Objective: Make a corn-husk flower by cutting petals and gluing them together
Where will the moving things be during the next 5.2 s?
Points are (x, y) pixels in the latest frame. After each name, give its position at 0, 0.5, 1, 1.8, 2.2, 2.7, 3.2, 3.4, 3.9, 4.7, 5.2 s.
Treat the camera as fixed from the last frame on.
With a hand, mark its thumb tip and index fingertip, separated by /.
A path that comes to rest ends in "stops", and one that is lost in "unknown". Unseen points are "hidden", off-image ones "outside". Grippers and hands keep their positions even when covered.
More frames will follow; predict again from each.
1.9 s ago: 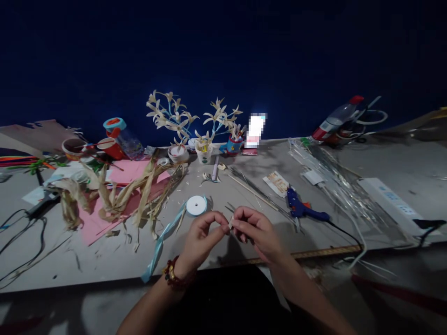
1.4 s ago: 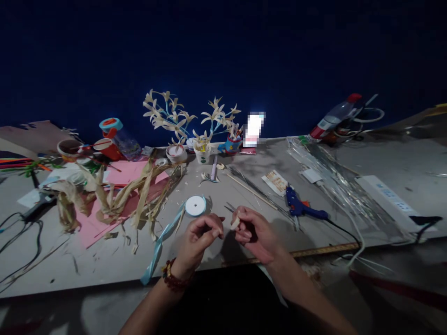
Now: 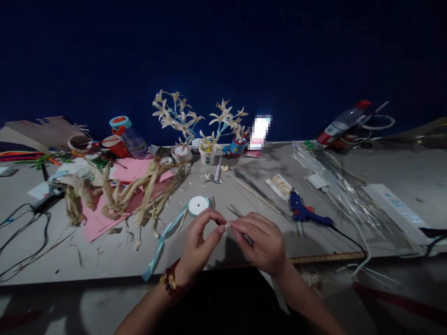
small corn-husk petal: (227, 225) (229, 226) (233, 225) (241, 225) (250, 220) (252, 219) (250, 224) (232, 231) (229, 237) (239, 239) (240, 235)
left hand: (224, 226)/(225, 226) (225, 226)/(229, 230) (224, 228)/(230, 229) (222, 228)/(227, 235) (219, 226)/(223, 234) (219, 226)/(224, 235) (217, 226)/(226, 227) (219, 227)/(230, 225) (230, 233)/(226, 238) (224, 232)/(223, 239) (224, 230)/(222, 235)
right hand: (237, 228)/(225, 227) (233, 225)/(232, 231) (239, 225)/(237, 230) (245, 223)/(240, 219) (251, 217)/(249, 218) (256, 215)/(251, 218) (254, 217)/(249, 217) (236, 233)/(232, 237) (229, 237)/(232, 245) (242, 236)/(245, 241) (243, 232)/(245, 239)

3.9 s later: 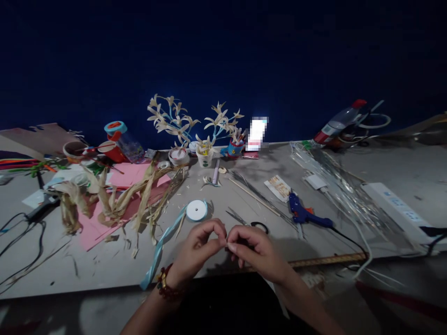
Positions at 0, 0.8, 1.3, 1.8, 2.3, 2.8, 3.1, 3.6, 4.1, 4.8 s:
small corn-husk petal: (227, 244) (236, 245) (237, 241) (232, 248) (232, 249) (228, 244) (241, 227) (224, 182) hidden hidden
left hand: (228, 240)/(223, 245) (221, 239)/(220, 246) (221, 237)/(219, 243) (231, 244)/(226, 247) (229, 246)/(225, 247) (221, 241)/(218, 247) (213, 231)/(211, 239) (223, 232)/(222, 237) (229, 241)/(227, 253) (171, 224)/(172, 226)
right hand: (226, 244)/(230, 252) (240, 243)/(243, 247) (240, 239)/(243, 246) (231, 248)/(235, 251) (235, 246)/(237, 248) (233, 246)/(234, 244) (246, 224)/(247, 229) (224, 182)/(223, 184) (226, 208)/(221, 206) (233, 231)/(230, 235)

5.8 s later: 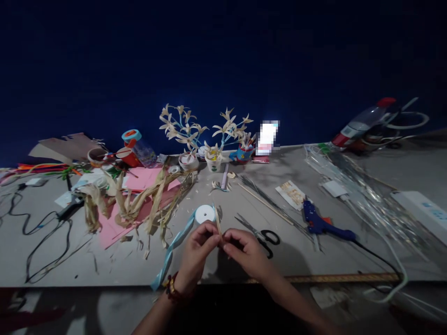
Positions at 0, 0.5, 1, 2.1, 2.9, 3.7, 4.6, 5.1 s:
black-handled scissors: (258, 235) (258, 235) (258, 235) (264, 240) (233, 243) (238, 247) (243, 251) (246, 251)
left hand: (220, 234)/(217, 235) (223, 238)/(218, 239) (223, 240)/(220, 242) (217, 224)/(216, 229) (221, 222)/(221, 225) (226, 226)/(227, 229) (230, 229)/(229, 233) (233, 233)/(231, 244)
right hand: (219, 243)/(225, 251) (221, 246)/(227, 252) (225, 244)/(231, 257) (269, 248)/(270, 243) (233, 260)/(239, 259) (237, 262)/(243, 261) (241, 265)/(255, 267) (245, 268)/(255, 264)

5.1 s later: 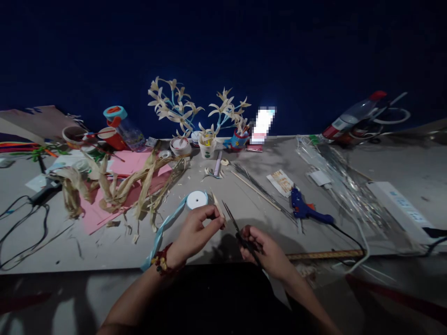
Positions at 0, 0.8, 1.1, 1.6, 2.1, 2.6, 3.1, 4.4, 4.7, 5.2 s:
black-handled scissors: (239, 233) (237, 237) (235, 236) (238, 238) (242, 214) (253, 211) (250, 208) (233, 232) (235, 233) (235, 236)
narrow corn-husk strip: (219, 209) (222, 213) (221, 213) (222, 218) (228, 239) (227, 219) (229, 221) (213, 210) stops
left hand: (226, 216)/(223, 227) (227, 220)/(221, 231) (227, 220)/(222, 232) (227, 223)/(219, 232) (230, 235)/(228, 241) (228, 220)/(225, 223) (228, 217)/(227, 225) (221, 209)/(218, 217) (222, 210)/(220, 219) (222, 210)/(219, 222)
right hand: (235, 249)/(245, 245) (233, 251)/(245, 249) (233, 252)/(244, 250) (239, 249)/(246, 250) (228, 233)/(239, 222) (233, 223)/(242, 217) (230, 222)/(239, 216) (227, 249)/(240, 246) (229, 250)/(241, 248) (230, 255)/(242, 250)

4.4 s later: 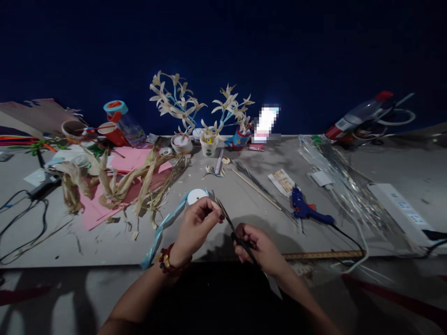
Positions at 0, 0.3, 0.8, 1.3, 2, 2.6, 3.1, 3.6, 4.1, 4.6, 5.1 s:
black-handled scissors: (234, 231) (236, 232) (236, 235) (237, 237) (236, 236) (237, 237) (237, 238) (250, 211) (255, 208) (238, 223) (235, 233)
narrow corn-husk strip: (215, 208) (218, 208) (218, 210) (219, 211) (220, 215) (221, 218) (221, 220) (230, 230) (228, 221) (220, 223) (218, 215)
left hand: (223, 207)/(219, 216) (224, 209)/(222, 218) (224, 209)/(221, 221) (224, 211)/(220, 222) (225, 215)/(219, 225) (226, 217)/(217, 224) (227, 219)/(219, 226) (228, 234)/(224, 241) (226, 217)/(223, 220) stops
right hand: (228, 248)/(240, 245) (230, 249)/(242, 247) (231, 254)/(242, 249) (230, 255)/(245, 250) (229, 255)/(245, 249) (230, 254)/(246, 249) (232, 252)/(247, 249) (231, 231)/(236, 215) (231, 226)/(240, 214) (227, 240)/(237, 230) (231, 252)/(239, 246)

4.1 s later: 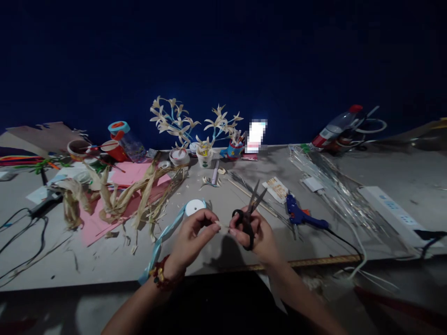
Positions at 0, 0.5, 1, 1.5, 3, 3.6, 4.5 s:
black-handled scissors: (248, 214) (233, 229) (230, 240) (228, 236) (233, 244) stops
narrow corn-husk strip: (223, 228) (215, 230) (213, 222) (212, 219) (216, 222) stops
right hand: (226, 232)/(235, 221) (223, 246)/(232, 237) (226, 258)/(236, 253) (225, 253)/(233, 253) (227, 262)/(241, 256) stops

